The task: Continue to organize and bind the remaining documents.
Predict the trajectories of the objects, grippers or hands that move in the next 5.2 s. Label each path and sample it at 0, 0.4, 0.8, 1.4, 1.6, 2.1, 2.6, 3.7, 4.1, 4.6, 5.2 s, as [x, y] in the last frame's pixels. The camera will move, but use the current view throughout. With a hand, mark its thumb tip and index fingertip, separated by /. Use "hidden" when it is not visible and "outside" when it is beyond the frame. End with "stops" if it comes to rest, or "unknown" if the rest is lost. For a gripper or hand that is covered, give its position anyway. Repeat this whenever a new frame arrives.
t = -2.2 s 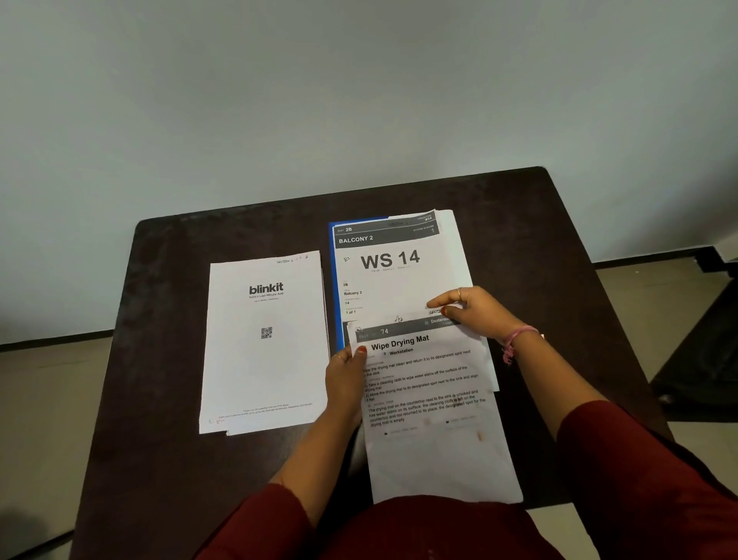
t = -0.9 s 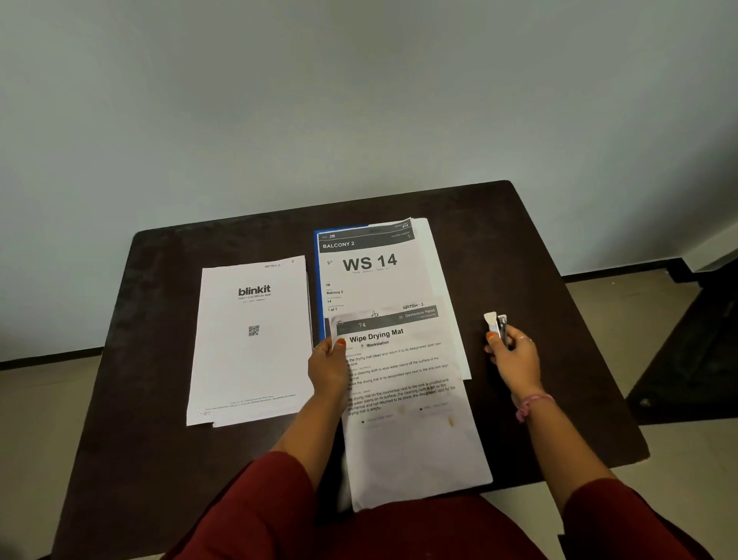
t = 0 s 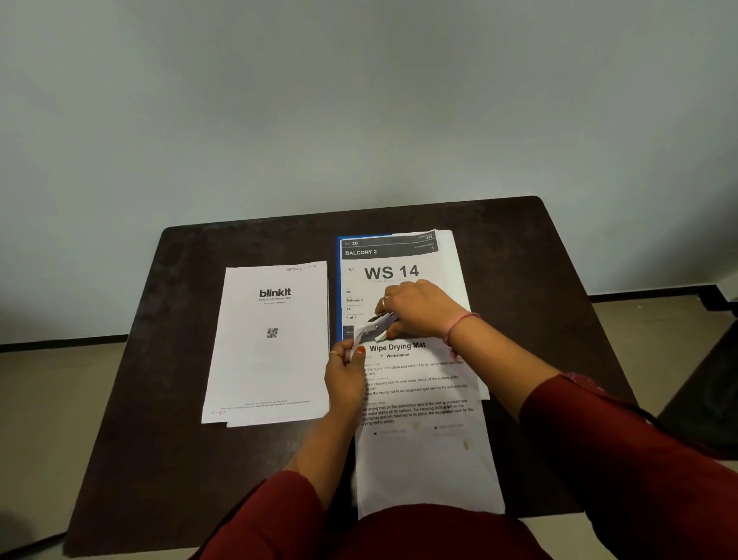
"Wipe Drying Mat" paper set: [423, 413] [422, 410] [423, 410] [424, 411] [424, 411] [423, 411] [423, 413] [420, 416] [393, 403] [322, 367] [269, 333]
small silver and white stapler: [381, 326] [372, 328] [367, 331] [365, 334] [364, 333] [368, 333] [419, 296] [522, 357] stops
left hand: [360, 347]/[360, 344] [365, 345]/[361, 342] [369, 347]/[352, 341] [377, 343]/[367, 341] [374, 343]/[365, 345] [373, 358]/[360, 343] [361, 357]/[367, 354] [359, 382]/[365, 383] [329, 367]/[338, 365] [258, 362]/[268, 363] [205, 359]/[207, 356]
right hand: [383, 328]/[375, 306] [374, 335]/[363, 315] [371, 339]/[365, 320] [368, 331]/[364, 322] [365, 329]/[364, 322] [368, 333]/[359, 321] [411, 301]/[414, 284] [508, 358]/[532, 347] [441, 368]/[446, 362] [379, 364]/[374, 362] [312, 323]/[315, 321]

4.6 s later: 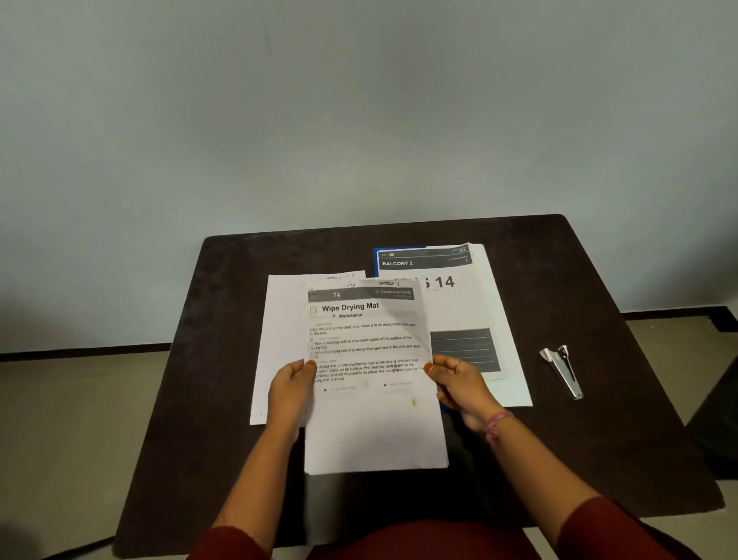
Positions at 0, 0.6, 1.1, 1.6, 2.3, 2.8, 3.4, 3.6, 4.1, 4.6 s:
"Wipe Drying Mat" paper set: [370, 369] [313, 337] stops
"WS 14" paper set: [439, 309] [439, 309] [439, 309] [439, 309] [438, 309] [447, 331] [451, 393] [450, 396] [449, 378] [450, 375]
left hand: [311, 363]/[322, 364] [254, 361]/[255, 358] [260, 356]/[244, 348] [346, 330]/[341, 318] [406, 344]/[402, 341] [409, 357]/[391, 350] [403, 410]/[400, 404] [402, 412]/[392, 392] [409, 430]/[400, 379] [400, 407]/[391, 368]
right hand: [427, 368]/[421, 366] [358, 328]/[359, 327] [365, 330]/[367, 339] [462, 319]/[476, 308] [481, 311]/[491, 309] [498, 324]/[496, 319] [502, 395]/[509, 384] [504, 398]/[510, 385] [505, 378]/[505, 368] [503, 380]/[502, 368]

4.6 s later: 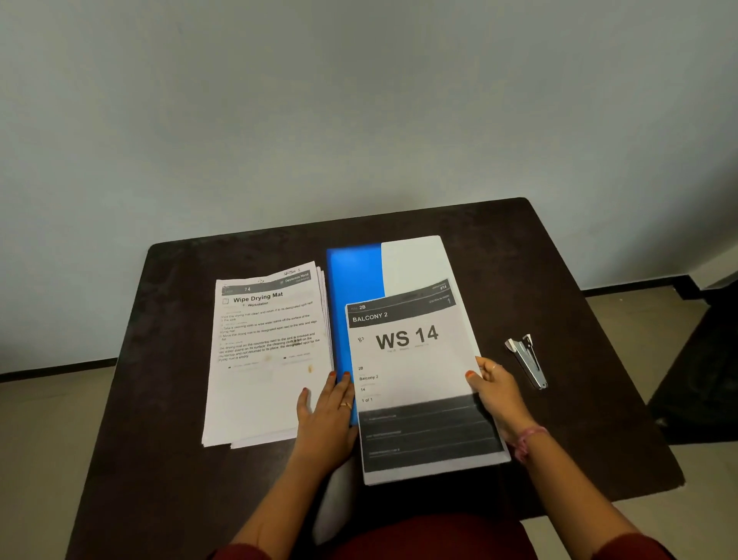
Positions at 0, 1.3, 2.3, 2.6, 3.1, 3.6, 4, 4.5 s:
"WS 14" paper set: [416, 373] [423, 406] stops
left hand: [363, 414]/[352, 373] [372, 396]/[356, 377] [385, 357]/[385, 342] [360, 380]/[390, 353] [365, 390]/[392, 368] [409, 365]/[398, 372] [398, 364]/[402, 367] [400, 365]/[401, 365]
right hand: [468, 376]/[468, 362] [458, 315]/[455, 310] [476, 357]/[464, 360] [451, 304]/[448, 301] [451, 303]/[442, 306] [473, 367]/[465, 365] [452, 319]/[449, 309] [458, 315]/[450, 314]

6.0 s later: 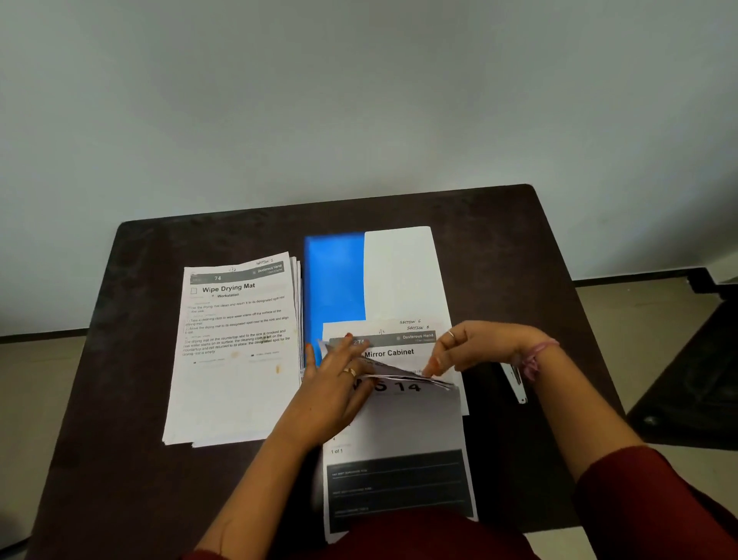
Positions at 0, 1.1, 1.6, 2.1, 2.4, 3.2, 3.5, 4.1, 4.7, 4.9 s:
"WS 14" paper set: [393, 420] [393, 420] [392, 419] [390, 419] [388, 422] [383, 355] [375, 286] [370, 281] [367, 270] [364, 273]
left hand: [372, 379]/[374, 369] [376, 373]/[375, 370] [374, 366]/[378, 348] [333, 392]/[311, 379] [338, 415]/[313, 404] [330, 348]/[318, 336] [331, 289]/[307, 273] [317, 297]/[310, 291] [308, 285]/[304, 275] [302, 281]/[304, 271]
right hand: [434, 366]/[431, 372] [419, 328]/[425, 305] [436, 326]/[434, 355] [444, 356]/[437, 363] [430, 386]/[431, 380] [431, 334]/[427, 316] [425, 262]/[429, 243] [426, 271]/[438, 248] [431, 270]/[440, 252] [435, 267]/[430, 251]

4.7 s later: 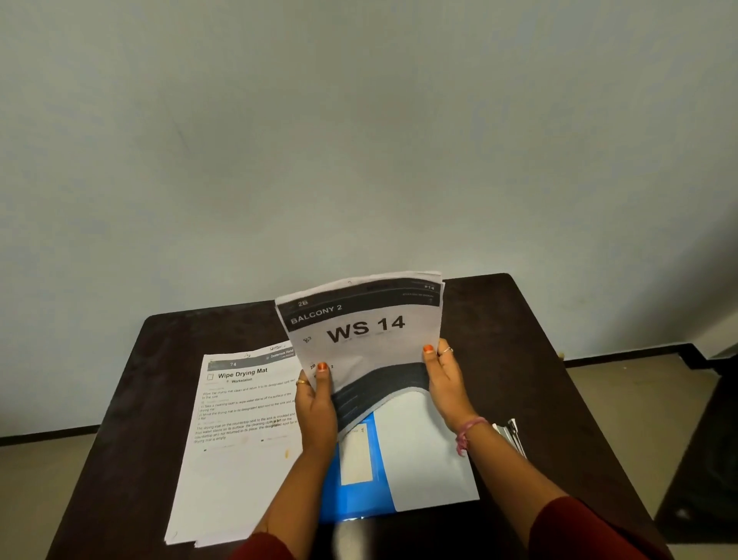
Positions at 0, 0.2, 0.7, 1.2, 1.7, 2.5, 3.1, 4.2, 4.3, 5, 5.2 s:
"WS 14" paper set: [372, 350] [371, 352] [383, 430] [403, 484] [410, 503] [412, 509] stops
small silver and white stapler: [512, 438] [512, 438] [512, 438] [512, 438] [512, 438] [512, 438] [512, 438] [503, 428] [493, 415] [365, 409] [360, 413]
left hand: [322, 364]/[318, 356] [317, 360]/[318, 352] [334, 432]/[334, 430] [333, 449]/[346, 446] [335, 450]/[346, 447] [339, 433]/[348, 427] [342, 434]/[345, 430] stops
right hand: [428, 348]/[434, 332] [431, 344]/[426, 331] [435, 421]/[438, 408] [459, 470]/[457, 455] [446, 399]/[441, 371] [429, 396]/[412, 396] [379, 411]/[368, 407] [498, 428]/[509, 424] [489, 414]/[494, 408] [368, 413]/[360, 396] [364, 418]/[355, 405]

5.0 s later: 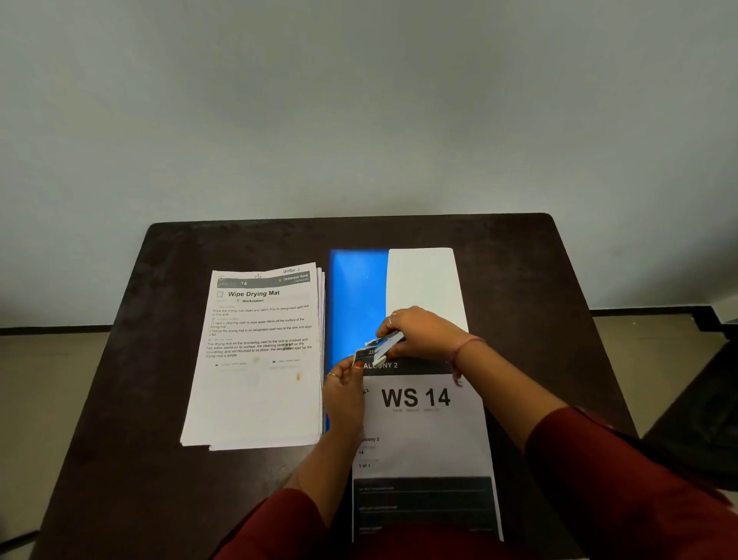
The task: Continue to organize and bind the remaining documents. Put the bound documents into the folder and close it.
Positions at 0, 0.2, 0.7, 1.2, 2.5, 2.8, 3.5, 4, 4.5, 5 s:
"WS 14" paper set: [420, 443] [420, 443] [418, 442] [418, 442] [420, 442] [421, 443] [420, 444] [414, 439] [364, 403] [261, 356]
small silver and white stapler: [385, 345] [379, 348] [367, 350] [368, 346] [395, 319] [475, 329] [525, 389] stops
left hand: [359, 363]/[361, 360] [359, 361]/[360, 360] [360, 362]/[356, 362] [364, 357]/[363, 357] [349, 377]/[356, 369] [355, 416]/[352, 401] [359, 431]/[358, 404] [353, 425]/[354, 396] [302, 396]/[299, 369] [201, 353]/[188, 329]
right hand: [384, 348]/[377, 330] [380, 352]/[371, 338] [366, 349]/[361, 342] [364, 347]/[363, 346] [393, 327]/[386, 310] [469, 331]/[480, 313] [517, 393]/[533, 379] [490, 390]/[505, 369] [432, 394]/[433, 377] [331, 354]/[329, 345]

